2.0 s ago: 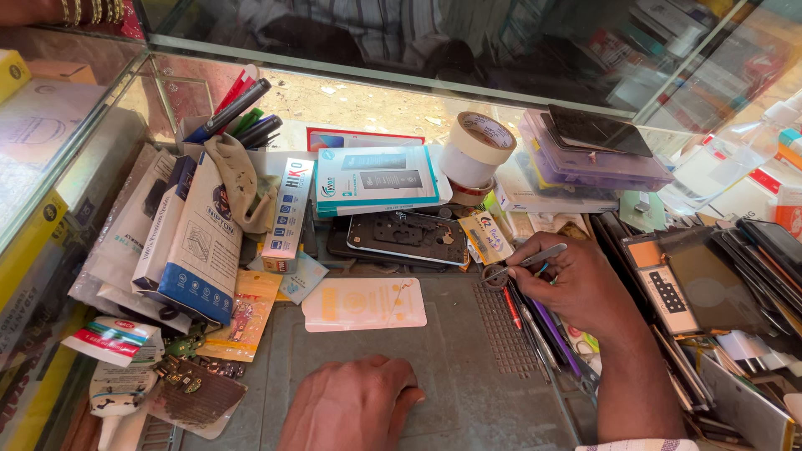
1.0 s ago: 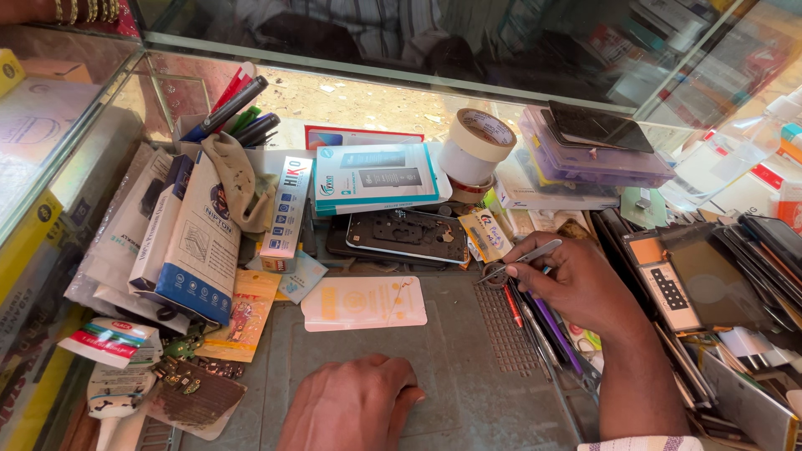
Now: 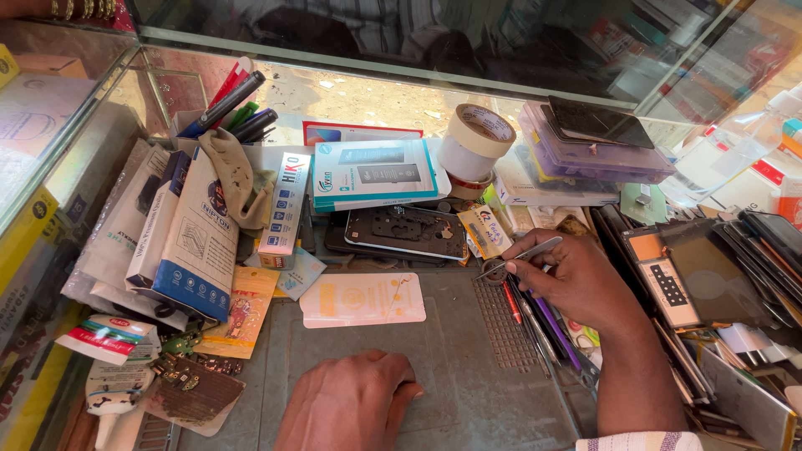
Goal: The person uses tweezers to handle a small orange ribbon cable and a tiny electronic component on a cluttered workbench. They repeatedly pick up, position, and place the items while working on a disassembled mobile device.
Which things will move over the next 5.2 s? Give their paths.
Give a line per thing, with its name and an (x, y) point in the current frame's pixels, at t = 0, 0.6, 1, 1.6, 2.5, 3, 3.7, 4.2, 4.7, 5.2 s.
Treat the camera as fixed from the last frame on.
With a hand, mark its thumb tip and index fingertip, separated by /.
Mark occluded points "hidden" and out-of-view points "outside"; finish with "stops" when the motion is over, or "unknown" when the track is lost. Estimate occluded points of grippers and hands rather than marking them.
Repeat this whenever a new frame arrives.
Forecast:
metal tweezers: (521, 257) (521, 257) (521, 257) (506, 277) (484, 311) (480, 316) (486, 276) (472, 258) (472, 256) (505, 258)
left hand: (410, 397)/(398, 387) (411, 395)/(400, 382) (408, 397)/(398, 386) (407, 371)/(402, 365) (425, 379)/(408, 361) (424, 382)/(411, 364) (403, 363)/(406, 349) outside outside outside/(418, 443)
right hand: (511, 270)/(511, 268) (511, 269)/(512, 268) (510, 270)/(512, 266) (503, 288)/(501, 283) (488, 317)/(483, 310) (482, 322)/(479, 316) (484, 287)/(483, 278) (463, 264)/(466, 260) (464, 266)/(467, 258) (491, 262)/(495, 263)

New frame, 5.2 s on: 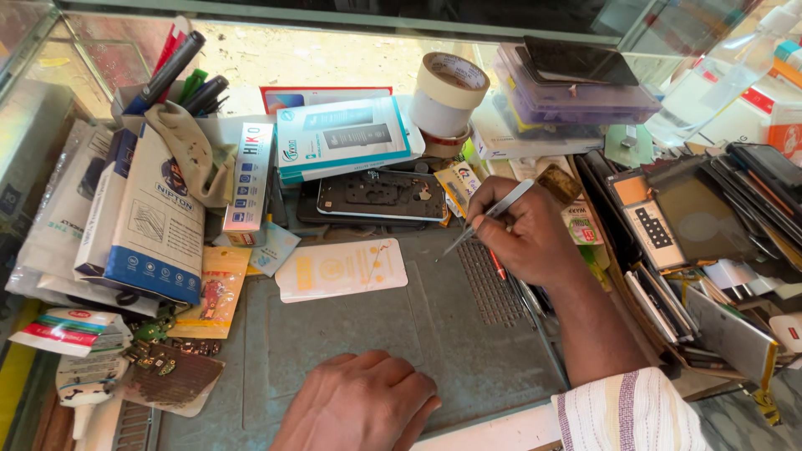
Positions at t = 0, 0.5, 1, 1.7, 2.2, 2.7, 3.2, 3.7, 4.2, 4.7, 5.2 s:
metal tweezers: (489, 215) (462, 229) (466, 217) (468, 214) (461, 222) (465, 218) (478, 222) (450, 268) (475, 258) (465, 258) (485, 229)
left hand: (428, 410)/(413, 402) (429, 407)/(416, 396) (431, 407)/(419, 395) (434, 404)/(418, 390) (431, 398)/(421, 388) (425, 398)/(418, 390) (392, 341)/(387, 321) (387, 343)/(385, 325) (394, 347)/(391, 335) (402, 366)/(387, 363) (400, 358)/(399, 343)
right hand: (475, 221)/(479, 221) (451, 234)/(453, 236) (455, 223)/(456, 216) (456, 220)/(457, 219) (444, 233)/(445, 219) (451, 227)/(450, 220) (468, 230)/(474, 221) (448, 279)/(448, 269) (467, 266)/(452, 253) (454, 263)/(443, 244) (467, 234)/(458, 227)

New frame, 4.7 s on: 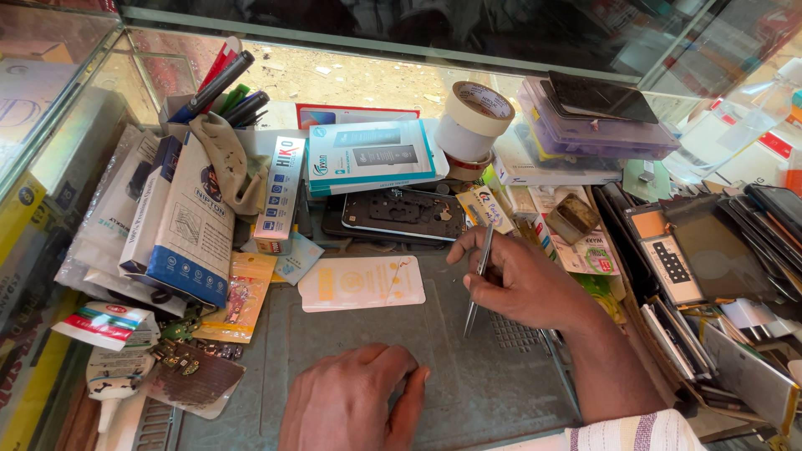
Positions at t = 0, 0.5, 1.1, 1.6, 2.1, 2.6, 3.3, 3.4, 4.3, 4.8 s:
metal tweezers: (479, 281) (501, 254) (495, 238) (507, 241) (511, 247) (492, 254) (488, 249) (492, 248) (439, 322) (447, 331)
left hand: (412, 385)/(397, 381) (410, 377)/(410, 362) (419, 396)/(409, 389) (427, 403)/(412, 398) (427, 380)/(418, 312) outside (364, 364)/(359, 355) (370, 369)/(363, 361) (371, 359)/(361, 349) (371, 361)/(364, 355)
right hand: (468, 285)/(458, 265) (483, 257)/(474, 250) (486, 240)/(486, 236) (489, 241)/(484, 239) (492, 256)/(487, 248) (480, 262)/(471, 252) (475, 251)/(470, 246) (477, 248)/(473, 246) (440, 339)/(425, 323) (424, 361)/(407, 339)

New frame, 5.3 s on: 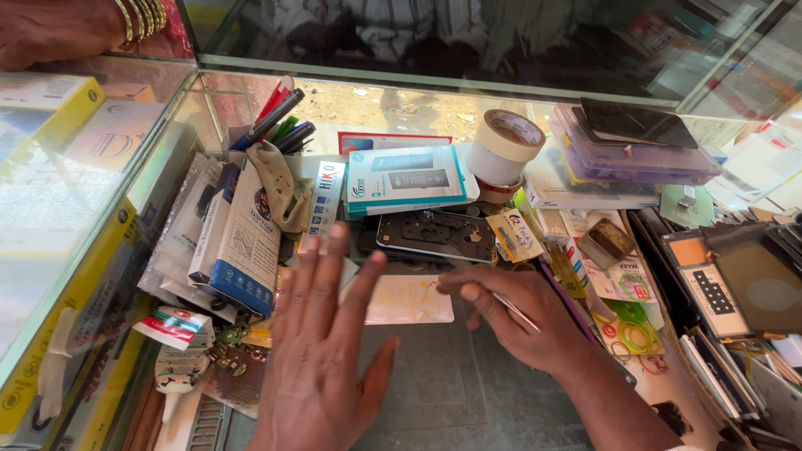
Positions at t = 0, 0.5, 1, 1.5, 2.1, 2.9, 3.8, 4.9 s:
metal tweezers: (511, 308) (556, 261) (576, 249) (585, 253) (554, 254) (554, 265) (564, 249) (543, 253)
left hand: (387, 340)/(370, 257) (391, 354)/(389, 322) (403, 386)/(402, 375) (402, 390)/(401, 382) (406, 391)/(399, 385) stops
right hand: (464, 288)/(446, 283) (521, 239)/(508, 222) (545, 228)/(530, 217) (541, 237)/(532, 233) (529, 254)/(532, 249) (525, 268)/(526, 248) (541, 259)/(547, 248) (518, 258)/(530, 253)

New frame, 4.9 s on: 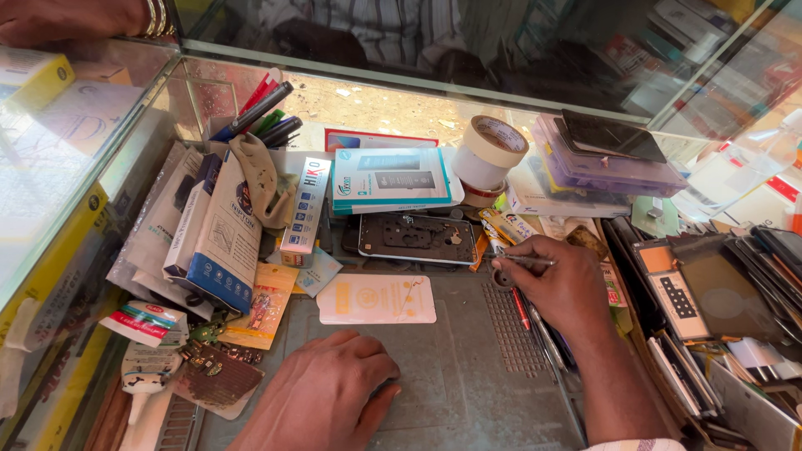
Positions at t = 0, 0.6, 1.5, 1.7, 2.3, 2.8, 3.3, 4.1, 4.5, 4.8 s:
metal tweezers: (521, 258) (535, 250) (523, 258) (525, 257) (560, 257) (591, 233) (568, 254) (501, 277) (469, 340) (466, 350)
orange ribbon cable: (480, 251) (480, 251) (480, 251) (480, 251) (494, 235) (505, 223) (463, 285) (385, 368) (383, 376) (384, 377)
left hand: (387, 396)/(382, 387) (387, 396)/(387, 381) (388, 396)/(383, 387) (388, 396)/(384, 384) (389, 398)/(386, 386) (388, 399)/(383, 387) (394, 385)/(390, 347) (365, 413)/(367, 323) (354, 408)/(377, 381) (360, 416)/(381, 383)
right hand: (497, 262)/(509, 257) (509, 254)/(522, 254) (502, 267)/(512, 253) (508, 261)/(515, 251) (540, 261)/(541, 256) (570, 226)/(581, 231) (557, 243)/(563, 247) (483, 279)/(497, 277) (446, 353)/(444, 340) (443, 364)/(439, 354)

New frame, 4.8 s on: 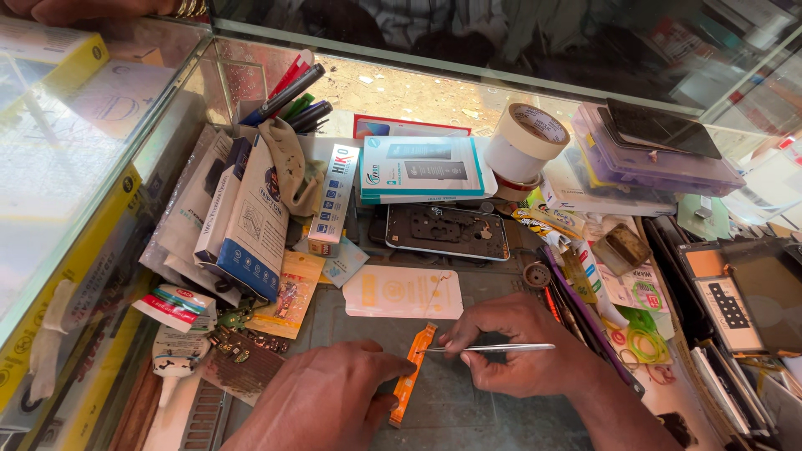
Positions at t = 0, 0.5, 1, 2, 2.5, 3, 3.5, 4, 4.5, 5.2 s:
metal tweezers: (491, 348) (490, 344) (487, 345) (481, 347) (483, 345) (486, 341) (484, 349) (493, 343) (492, 349) (498, 334)
left hand: (381, 408)/(402, 376) (374, 410)/(402, 376) (378, 407)/(400, 379) (376, 405)/(398, 376) (375, 408)/(397, 380) (374, 406)/(396, 379) (379, 407)/(395, 381) (381, 399)/(393, 369) (414, 371)/(399, 365) (402, 365)/(397, 344)
right hand: (466, 360)/(463, 351) (465, 354)/(467, 347) (463, 359)/(462, 352) (460, 360)/(460, 352) (459, 357)/(459, 349) (462, 355)/(460, 348) (462, 362)/(456, 353) (468, 358)/(465, 350) (469, 363)/(465, 356) (477, 345)/(468, 339)

